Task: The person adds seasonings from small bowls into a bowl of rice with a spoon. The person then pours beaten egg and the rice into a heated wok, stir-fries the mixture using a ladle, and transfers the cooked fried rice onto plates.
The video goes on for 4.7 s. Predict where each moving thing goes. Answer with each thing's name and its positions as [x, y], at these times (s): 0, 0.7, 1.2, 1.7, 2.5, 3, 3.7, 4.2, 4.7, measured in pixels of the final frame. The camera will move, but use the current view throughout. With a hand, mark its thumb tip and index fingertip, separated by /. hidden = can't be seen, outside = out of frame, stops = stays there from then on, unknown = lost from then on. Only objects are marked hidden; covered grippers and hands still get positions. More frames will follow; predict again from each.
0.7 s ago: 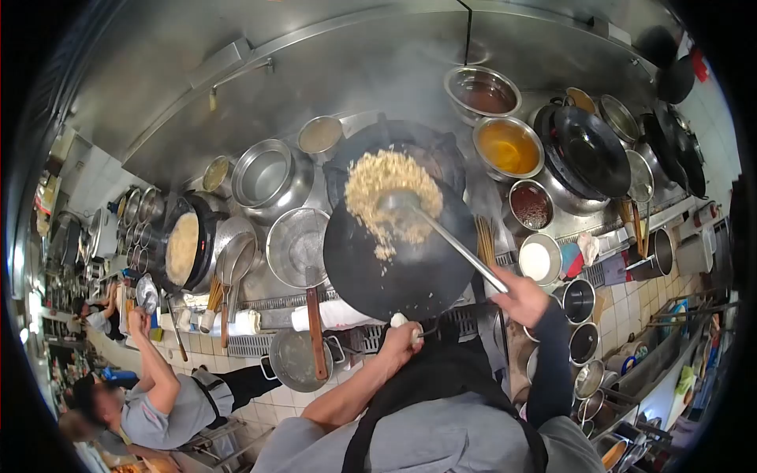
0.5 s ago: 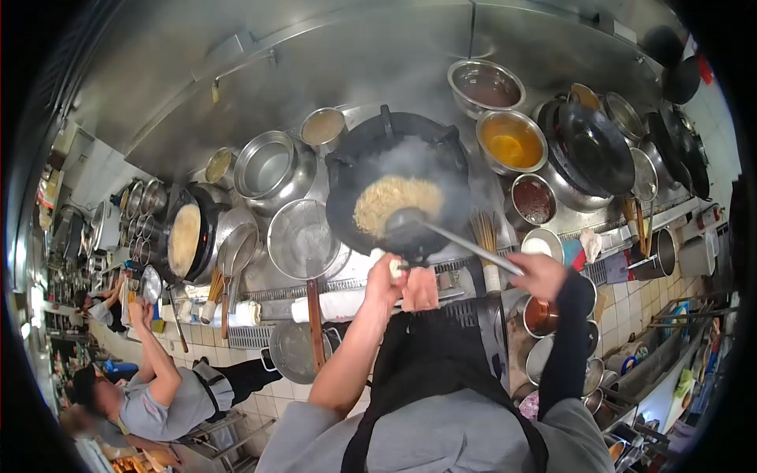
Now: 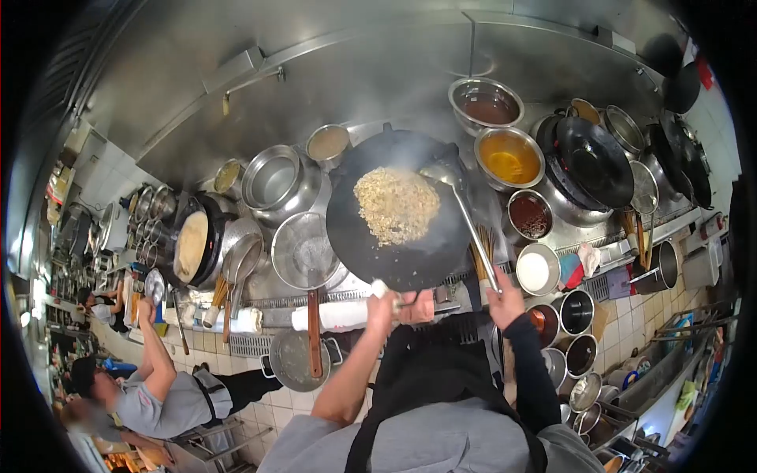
black wok: [399, 213] [417, 254] [461, 344] outside outside outside outside outside outside
long steel ladle: [464, 215] [436, 327] [438, 445] outside outside outside outside outside outside
small white cloth: [382, 292] [388, 324] [365, 365] [427, 472] outside outside outside outside outside
fried rice: [396, 206] [415, 260] [456, 336] outside outside outside outside outside outside
left hand: [394, 294]/[395, 289] [401, 319]/[403, 322] [373, 377]/[374, 370] outside outside outside outside outside outside
right hand: [489, 290]/[495, 267] [444, 355]/[435, 352] [413, 470]/[410, 463] outside outside outside outside outside outside

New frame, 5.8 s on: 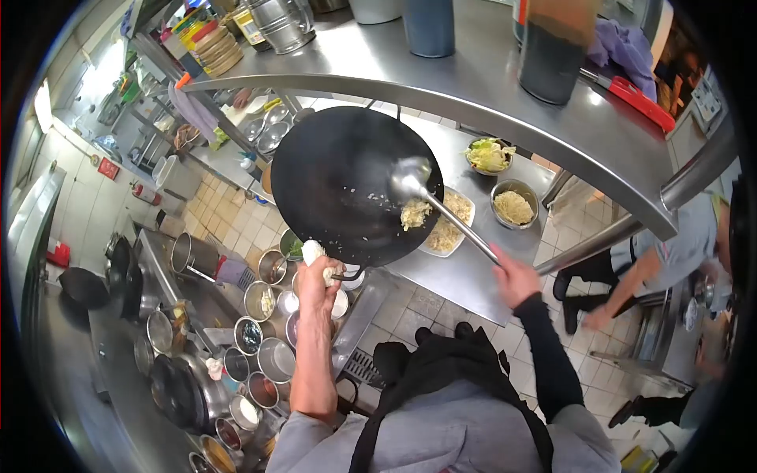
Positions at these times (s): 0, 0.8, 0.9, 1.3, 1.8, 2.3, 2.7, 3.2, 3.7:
black wok: [357, 186] [365, 177] [363, 174] [360, 179] [359, 182] [334, 232] [313, 411] outside outside
long steel ladle: [452, 219] [439, 219] [453, 239] [448, 217] [460, 233] [466, 235] [352, 346] [231, 442] outside
small white cloth: [315, 254] [327, 244] [325, 240] [313, 242] [314, 246] [314, 319] outside outside outside
left hand: [331, 260]/[331, 259] [345, 251]/[339, 243] [343, 245]/[339, 242] [331, 249]/[327, 243] [332, 251]/[330, 250] [327, 316]/[324, 316] outside/[352, 470] outside outside
right hand: [495, 272]/[490, 246] [469, 278]/[471, 253] [490, 295]/[490, 269] [480, 271]/[481, 247] [496, 286]/[495, 261] [505, 303]/[504, 282] [432, 377]/[416, 372] [287, 451]/[279, 444] outside

